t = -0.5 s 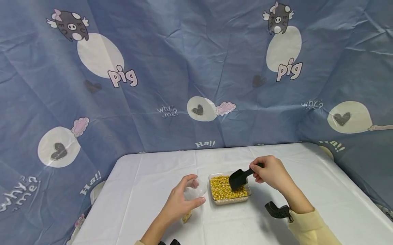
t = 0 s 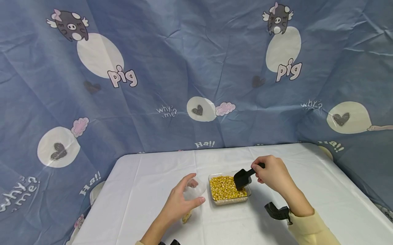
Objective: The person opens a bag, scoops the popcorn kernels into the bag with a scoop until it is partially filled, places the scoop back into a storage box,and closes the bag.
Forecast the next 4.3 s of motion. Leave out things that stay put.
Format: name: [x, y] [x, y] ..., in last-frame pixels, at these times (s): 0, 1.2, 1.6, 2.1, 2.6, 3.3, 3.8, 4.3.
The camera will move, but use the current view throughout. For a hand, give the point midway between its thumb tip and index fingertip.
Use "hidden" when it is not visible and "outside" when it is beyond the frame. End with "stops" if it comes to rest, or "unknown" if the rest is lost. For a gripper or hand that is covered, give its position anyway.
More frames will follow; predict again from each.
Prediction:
black plastic scoop: [244, 178] [236, 182] [236, 181] [237, 179] [236, 176] [235, 174] [233, 173] [225, 177]
right hand: [248, 168] [241, 174] [241, 174] [242, 173] [243, 170] [242, 168] [240, 166] [234, 169]

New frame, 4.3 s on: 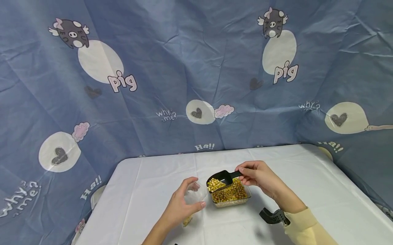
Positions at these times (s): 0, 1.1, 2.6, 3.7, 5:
black plastic scoop: [225, 178] [212, 185] [204, 186] [232, 173] [241, 182]
right hand: [233, 171] [219, 177] [213, 179] [239, 164] [242, 171]

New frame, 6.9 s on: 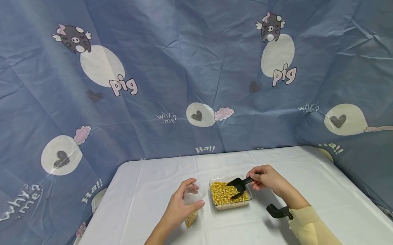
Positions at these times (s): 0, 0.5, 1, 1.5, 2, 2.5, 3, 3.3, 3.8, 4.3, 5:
black plastic scoop: [239, 184] [240, 183] [240, 181] [240, 181] [239, 180] [238, 179] [235, 179] [231, 180] [224, 181] [215, 186] [209, 188]
right hand: [244, 176] [245, 175] [247, 174] [247, 173] [246, 172] [245, 172] [242, 172] [238, 172] [231, 173] [223, 178] [216, 180]

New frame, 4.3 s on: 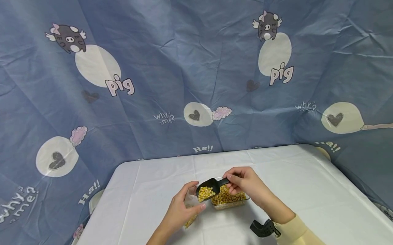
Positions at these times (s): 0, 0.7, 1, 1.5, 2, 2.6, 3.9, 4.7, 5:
black plastic scoop: [212, 186] [207, 188] [205, 189] [203, 189] [200, 188] [200, 189] [221, 183] [226, 188] [230, 187]
right hand: [220, 178] [214, 180] [212, 182] [209, 181] [206, 182] [207, 184] [228, 176] [234, 181] [238, 180]

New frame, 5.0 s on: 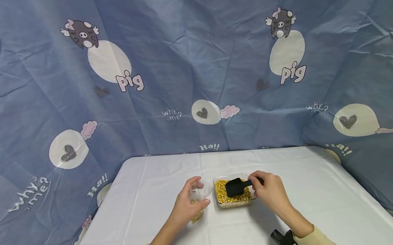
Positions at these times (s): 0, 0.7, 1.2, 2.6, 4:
black plastic scoop: [237, 186] [249, 185] [244, 188] [242, 188] [242, 183]
right hand: [245, 180] [253, 176] [250, 182] [250, 182] [253, 179]

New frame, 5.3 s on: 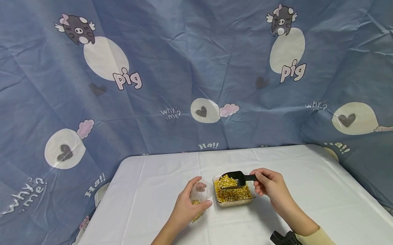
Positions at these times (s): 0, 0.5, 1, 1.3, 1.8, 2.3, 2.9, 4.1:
black plastic scoop: [238, 179] [230, 179] [221, 181] [217, 183] [214, 185] [212, 184] stops
right hand: [248, 173] [241, 173] [233, 175] [228, 176] [224, 176] [223, 176] [220, 178] [220, 180]

